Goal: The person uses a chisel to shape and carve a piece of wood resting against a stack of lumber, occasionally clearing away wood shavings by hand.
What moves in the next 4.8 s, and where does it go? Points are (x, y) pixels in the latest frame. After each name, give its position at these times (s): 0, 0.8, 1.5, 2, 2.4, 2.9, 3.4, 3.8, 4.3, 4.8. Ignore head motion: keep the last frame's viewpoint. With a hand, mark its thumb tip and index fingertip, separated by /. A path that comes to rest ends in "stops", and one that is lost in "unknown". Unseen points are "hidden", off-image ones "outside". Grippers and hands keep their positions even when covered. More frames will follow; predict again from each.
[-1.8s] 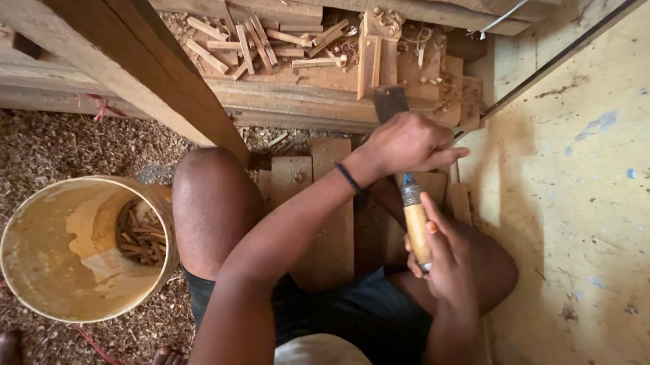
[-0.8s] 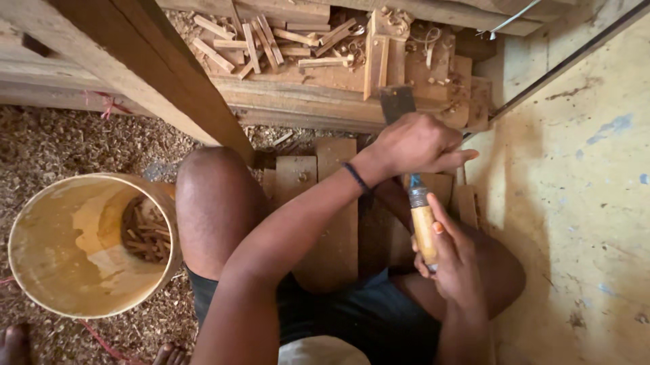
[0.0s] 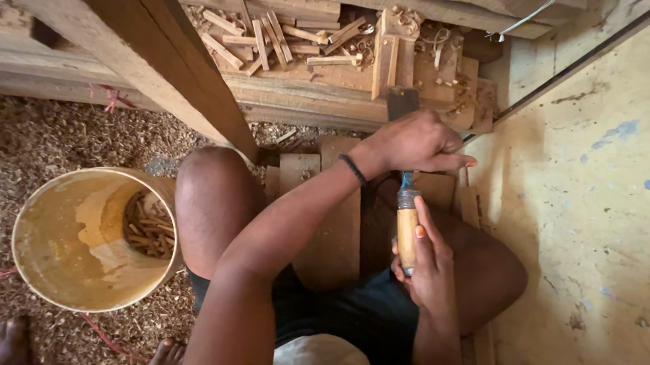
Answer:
wide chisel with wooden handle: (406, 180) (404, 144) (421, 139) (428, 188) (418, 185) (419, 185) (444, 172) (417, 166) stops
left hand: (471, 164)/(428, 154) (459, 127)/(439, 114) (483, 147)/(462, 120) (489, 189)/(453, 178) (480, 184)/(448, 175) (479, 183)/(448, 172) (381, 75)/(366, 32) (375, 93)/(371, 51) (377, 88)/(377, 64) (389, 95)/(388, 74)
right hand: (419, 228)/(416, 198) (413, 186)/(412, 159) (439, 188)/(434, 157) (448, 232)/(442, 202) (436, 231)/(432, 201) (438, 230)/(434, 201) (452, 220)/(454, 194) (430, 211)/(429, 186) (428, 209)/(428, 184) (422, 208)/(426, 184)

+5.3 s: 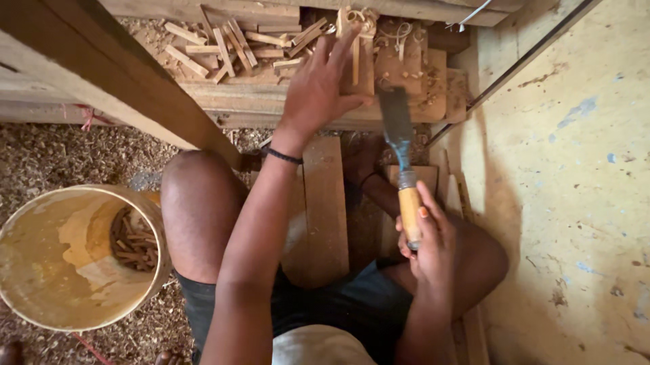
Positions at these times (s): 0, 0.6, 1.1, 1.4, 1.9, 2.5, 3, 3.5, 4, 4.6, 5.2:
wide chisel with wooden handle: (404, 165) (400, 180) (398, 178) (397, 178) (393, 178) (386, 175) (386, 174) (381, 168) (380, 139) (388, 124) (401, 154)
left hand: (374, 104)/(354, 27) (445, 174)/(424, 160) (441, 169)/(415, 156) (441, 169)/(415, 157) (439, 159)/(417, 155) (434, 146)/(416, 142) (435, 145)/(411, 141) (430, 142)/(401, 135) (426, 110)/(409, 104) (398, 93)/(399, 73) (360, 90)/(351, 59)
right hand: (422, 208)/(419, 184) (423, 228)/(416, 200) (423, 225)/(414, 196) (421, 225)/(413, 197) (419, 224)/(411, 196) (402, 228)/(399, 198) (399, 225)/(397, 194) (390, 219)/(389, 188) (389, 186)/(386, 157) (405, 167)/(402, 142) (387, 198)/(395, 182)

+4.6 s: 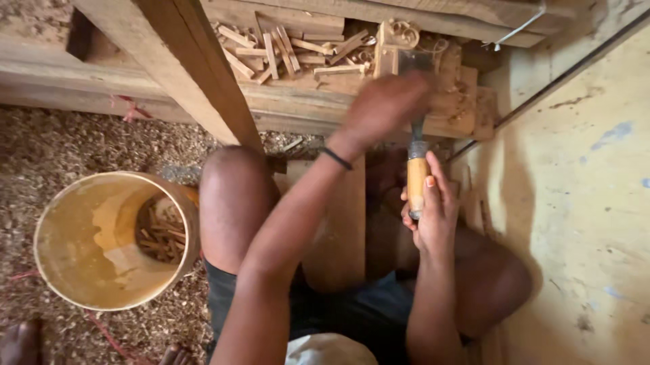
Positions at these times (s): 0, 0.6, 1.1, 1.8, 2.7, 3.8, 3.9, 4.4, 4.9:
wide chisel with wooden handle: (417, 136) (426, 167) (437, 175) (419, 190) (407, 176) (453, 130) (444, 145) (423, 169) (426, 173)
left hand: (431, 106)/(434, 88) (393, 102)/(386, 72) (395, 102)/(380, 66) (475, 193)/(468, 158) (465, 168)/(427, 158) (400, 93)/(393, 66) (395, 95)/(390, 68) (392, 102)/(387, 76) (386, 96)/(377, 76)
right hand: (433, 179)/(429, 155) (410, 209)/(418, 194) (429, 221)/(451, 197) (438, 239)/(436, 210) (418, 223)/(420, 197) (453, 181)/(459, 157) (444, 189)/(454, 165) (417, 213)/(433, 188) (423, 216)/(437, 192)

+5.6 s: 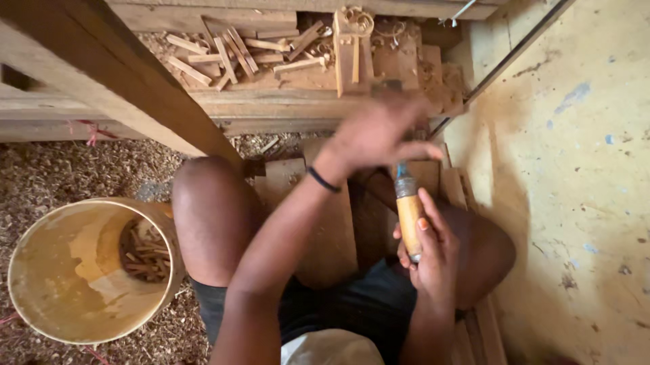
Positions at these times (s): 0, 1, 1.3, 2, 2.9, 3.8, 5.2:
wide chisel with wooden handle: (402, 170) (386, 172) (386, 171) (381, 162) (398, 140) (386, 169) (387, 130)
left hand: (436, 152)/(430, 106) (438, 151)/(409, 148) (437, 149)/(406, 144) (434, 141)/(402, 140) (454, 134)/(429, 118) (439, 144)/(414, 144) (435, 107)/(422, 99)
right hand: (423, 219)/(422, 191) (401, 222)/(403, 192) (399, 219)/(400, 189) (394, 210)/(395, 180) (421, 181)/(415, 154) (403, 216)/(402, 186) (393, 173)/(393, 145)

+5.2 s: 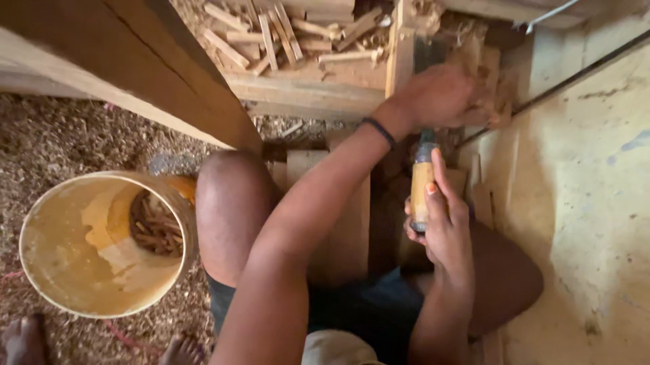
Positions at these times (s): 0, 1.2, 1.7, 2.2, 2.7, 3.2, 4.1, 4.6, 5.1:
wide chisel with wooden handle: (428, 136) (460, 168) (452, 174) (436, 183) (426, 175) (424, 156) (485, 153) (436, 192) (420, 189)
small wooden peg: hidden (410, 54) (408, 54) (411, 50) (411, 50) (411, 50) (411, 50) outside hidden
left hand: (486, 118)/(472, 107) (408, 85)/(400, 64) (414, 93)/(399, 45) (486, 193)/(488, 144) (477, 171)/(459, 143) (472, 137)/(447, 132) (428, 80)/(411, 28) outside unknown
right hand: (429, 186)/(433, 154) (454, 220)/(472, 191) (452, 231)/(466, 200) (446, 238)/(451, 204) (440, 228)/(443, 194) (433, 210)/(441, 177) (477, 200)/(489, 175) (434, 226)/(443, 208) (421, 228)/(428, 209)

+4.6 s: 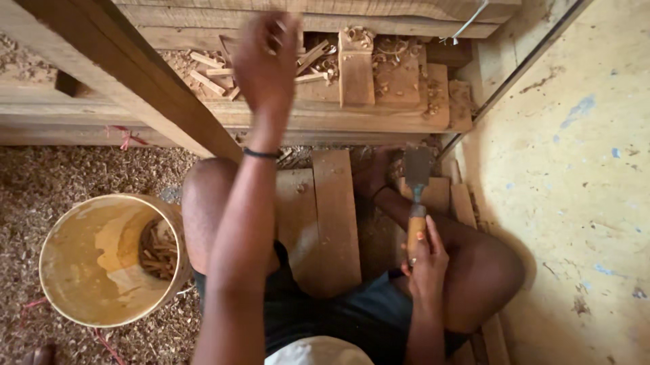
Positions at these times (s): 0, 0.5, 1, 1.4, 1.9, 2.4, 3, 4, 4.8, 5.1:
wide chisel with wooden handle: (417, 201) (402, 199) (398, 199) (398, 201) (400, 199) (399, 200) (399, 200) (395, 201) (412, 188) (404, 181)
small wooden stick: hidden hidden hidden hidden hidden (275, 64) (277, 47) (335, 71) (356, 70) (356, 71)
right hand: (420, 233)/(428, 216) (407, 236)/(414, 218) (403, 236)/(411, 217) (401, 237)/(410, 218) (403, 237)/(411, 218) (402, 236)/(410, 219) (401, 237)/(410, 219) (396, 237)/(404, 221) (415, 237)/(426, 214) (409, 226)/(420, 203)

